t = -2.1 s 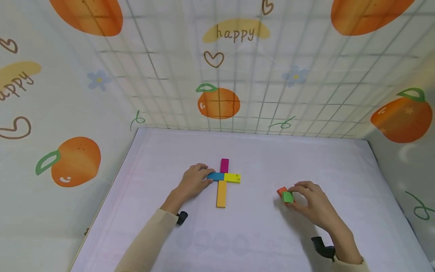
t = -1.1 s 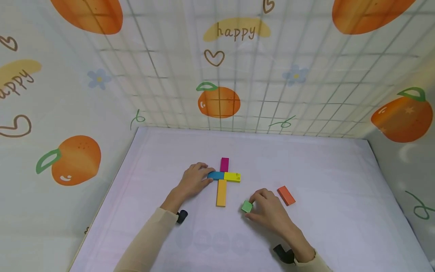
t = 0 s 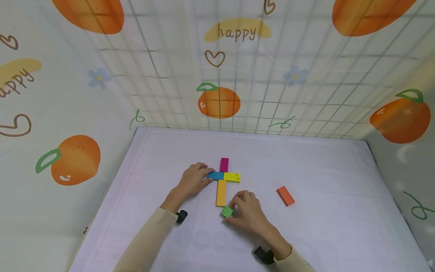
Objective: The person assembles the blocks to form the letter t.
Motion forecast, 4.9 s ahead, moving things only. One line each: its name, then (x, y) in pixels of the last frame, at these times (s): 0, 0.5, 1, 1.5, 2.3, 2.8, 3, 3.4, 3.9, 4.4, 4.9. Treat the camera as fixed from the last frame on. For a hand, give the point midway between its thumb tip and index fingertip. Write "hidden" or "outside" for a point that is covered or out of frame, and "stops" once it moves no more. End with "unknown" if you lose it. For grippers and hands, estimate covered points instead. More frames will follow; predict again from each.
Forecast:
right hand: (226, 215) (225, 216) (224, 216) (224, 216) (224, 216) (224, 217) (225, 215) (235, 206) (255, 197) (280, 189) (286, 192)

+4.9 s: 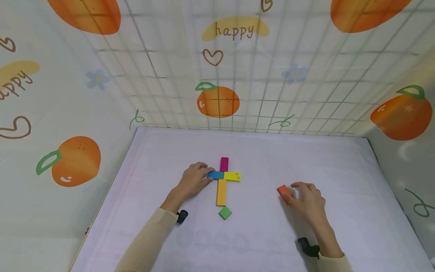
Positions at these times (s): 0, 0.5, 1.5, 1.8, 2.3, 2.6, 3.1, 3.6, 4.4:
red-orange rectangular block: (285, 193) (286, 194) (286, 194) (286, 194) (285, 195) (281, 196) (270, 200) (258, 206) (246, 212)
right hand: (287, 191) (284, 195) (284, 195) (284, 195) (283, 196) (279, 196) (268, 201) (256, 207) (243, 213)

